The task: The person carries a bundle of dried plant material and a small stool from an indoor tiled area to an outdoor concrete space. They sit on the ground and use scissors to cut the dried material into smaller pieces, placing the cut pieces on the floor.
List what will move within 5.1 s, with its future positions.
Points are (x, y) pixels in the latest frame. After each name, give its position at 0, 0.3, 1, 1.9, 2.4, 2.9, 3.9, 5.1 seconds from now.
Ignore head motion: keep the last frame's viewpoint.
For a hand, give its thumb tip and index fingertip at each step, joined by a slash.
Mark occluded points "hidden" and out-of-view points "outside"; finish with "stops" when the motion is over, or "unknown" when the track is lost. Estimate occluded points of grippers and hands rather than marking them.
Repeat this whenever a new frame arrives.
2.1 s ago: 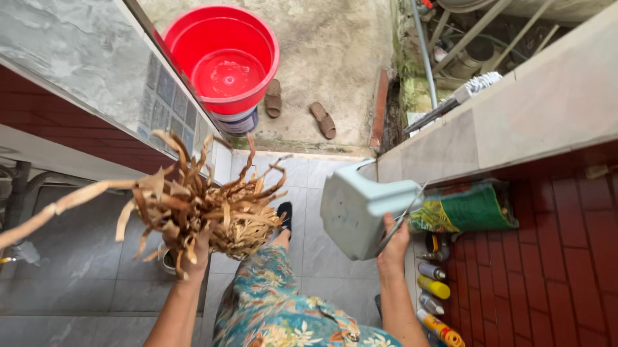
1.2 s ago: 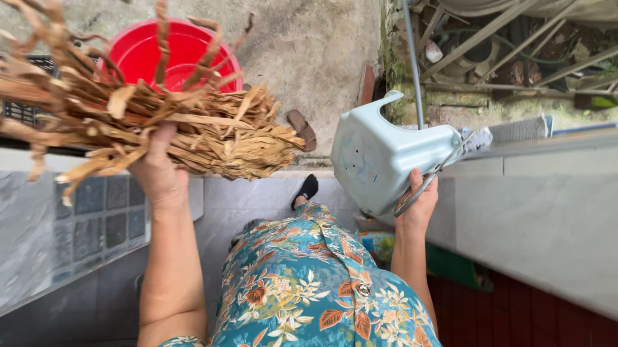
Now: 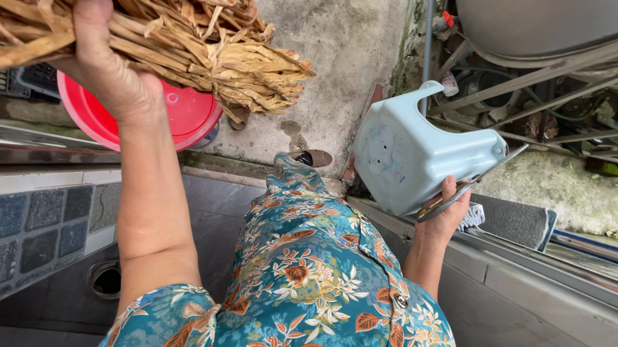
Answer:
light blue plastic stool: (420, 156) (413, 145) (366, 48) outside outside outside outside outside
metal scissors: (468, 185) (458, 177) (409, 55) outside outside outside outside outside
slim bundle of dried stalks: (164, 53) (160, 25) outside outside outside outside outside outside
left hand: (101, 7)/outside outside outside outside outside outside outside outside
right hand: (448, 178)/(459, 167) (442, 168)/(453, 157) (396, 46)/(404, 36) outside outside outside outside outside

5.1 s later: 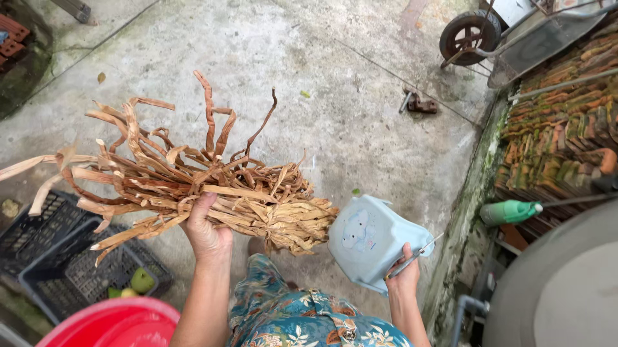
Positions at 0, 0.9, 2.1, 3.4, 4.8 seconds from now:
light blue plastic stool: (375, 241) (383, 144) (392, 40) outside outside
metal scissors: (413, 257) (403, 159) (413, 44) outside outside
slim bundle of dried stalks: (227, 204) (258, 41) outside outside outside
left hand: (211, 195)/(187, 178) (256, 9)/(241, 6) outside outside outside
right hand: (407, 243)/(405, 239) (410, 145)/(400, 143) (416, 34)/(409, 38) outside outside

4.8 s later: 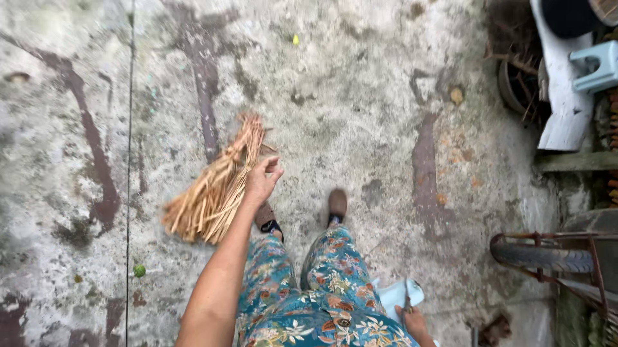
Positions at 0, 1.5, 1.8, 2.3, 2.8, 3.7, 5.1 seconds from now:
light blue plastic stool: (396, 299) (315, 245) (321, 232) hidden hidden hidden hidden
metal scissors: (408, 301) hidden hidden (388, 215) (307, 157) (312, 144) (321, 147)
slim bundle of dried stalks: (237, 183) (259, 162) (259, 162) (259, 162) (259, 162) (233, 136) (289, 154)
single dried binding strand: hidden hidden hidden hidden hidden (232, 130) (297, 154)
left hand: (284, 171)/(277, 157) (279, 179)/(277, 173) (289, 172)/(288, 164) (232, 170)/(224, 164) (246, 189)/(234, 177) (237, 159)/(231, 147) (294, 159)/(293, 145)
right hand: (389, 300)/(400, 304) (358, 241)/(362, 243) (362, 252)/(363, 253) (383, 214)/(385, 219) (303, 166)/(303, 150) (307, 156)/(309, 147) (303, 159)/(309, 144)

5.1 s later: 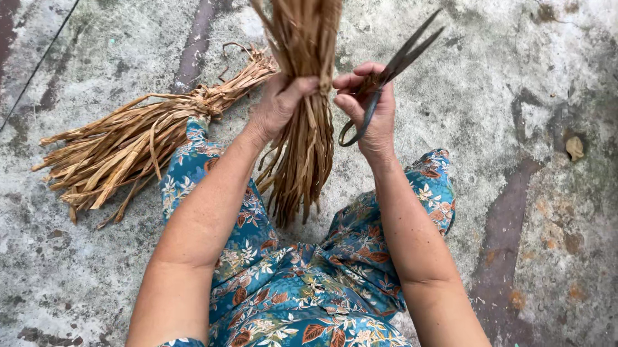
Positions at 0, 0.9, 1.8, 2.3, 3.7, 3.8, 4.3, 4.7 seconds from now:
metal scissors: (381, 82) (386, 76) (411, 73) (383, 82) (351, 100) (374, 86) (352, 88) (336, 101)
slim bundle of dried stalks: (307, 92) (315, 96) (305, 92) (291, 87) (297, 92) (307, 96) (289, 87) (294, 94)
single dried binding strand: (324, 85) (357, 83) (348, 80) (337, 87) (330, 119) (348, 100) (323, 100) (320, 125)
left hand: (314, 81)/(322, 70) (332, 80)/(328, 74) (327, 82)/(320, 65) (312, 71)/(302, 56) (324, 79)/(314, 64) (329, 86)/(319, 68) (311, 67)/(302, 54) (320, 77)/(308, 63)
right hand: (334, 97)/(358, 70) (356, 89)/(367, 68) (376, 79)/(383, 69) (358, 82)/(367, 83) (332, 114)/(337, 118) (347, 105)/(348, 106) (327, 107)/(340, 97) (322, 119)/(324, 107)

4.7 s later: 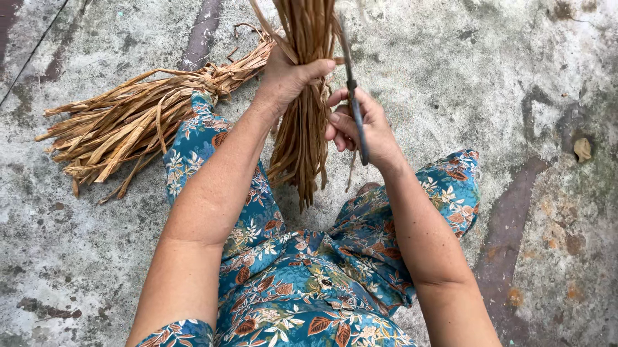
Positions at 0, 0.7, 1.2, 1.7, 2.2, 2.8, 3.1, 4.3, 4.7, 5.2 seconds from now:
metal scissors: (351, 92) (416, 81) (381, 83) (360, 83) (368, 79) (371, 75) (394, 75) (571, 130) (521, 104) (521, 92)
slim bundle of dried stalks: (307, 82) (305, 82) (321, 94) (322, 88) (326, 76) (309, 57) (306, 67) (225, 41) (215, 40) hidden
single dried binding strand: (333, 116) (351, 79) (338, 93) (335, 116) (333, 110) (348, 143) (346, 113) (445, 72) (465, 75) (408, 98)
left hand: (337, 65)/(324, 50) (331, 63)/(320, 52) (345, 79)/(333, 63) (347, 89)/(339, 77) (345, 94)/(339, 80) (328, 84)/(329, 64) (323, 92)/(325, 71) (224, 30)/(214, 2) (212, 17)/outside unknown
right hand: (336, 110)/(338, 97) (384, 95)/(390, 57) (342, 97)/(368, 81) (341, 100)/(345, 88) (356, 87)/(368, 80) (347, 98)/(353, 94) (364, 92)/(368, 85) (537, 101)/(548, 107) (495, 91)/(508, 88) (491, 87)/(501, 73)

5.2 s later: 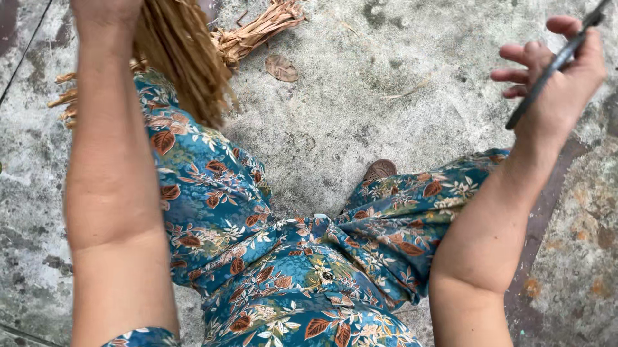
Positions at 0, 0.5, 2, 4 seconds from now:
metal scissors: (570, 50) (557, 81) (478, 39) (360, 50)
slim bundle of dried stalks: hidden hidden (266, 94) (276, 43)
single dried binding strand: (431, 65) (374, 88) stops
right hand: (532, 44)/(547, 27) (511, 73)/(530, 59) (444, 49)/(460, 31) (370, 65)/(371, 56)

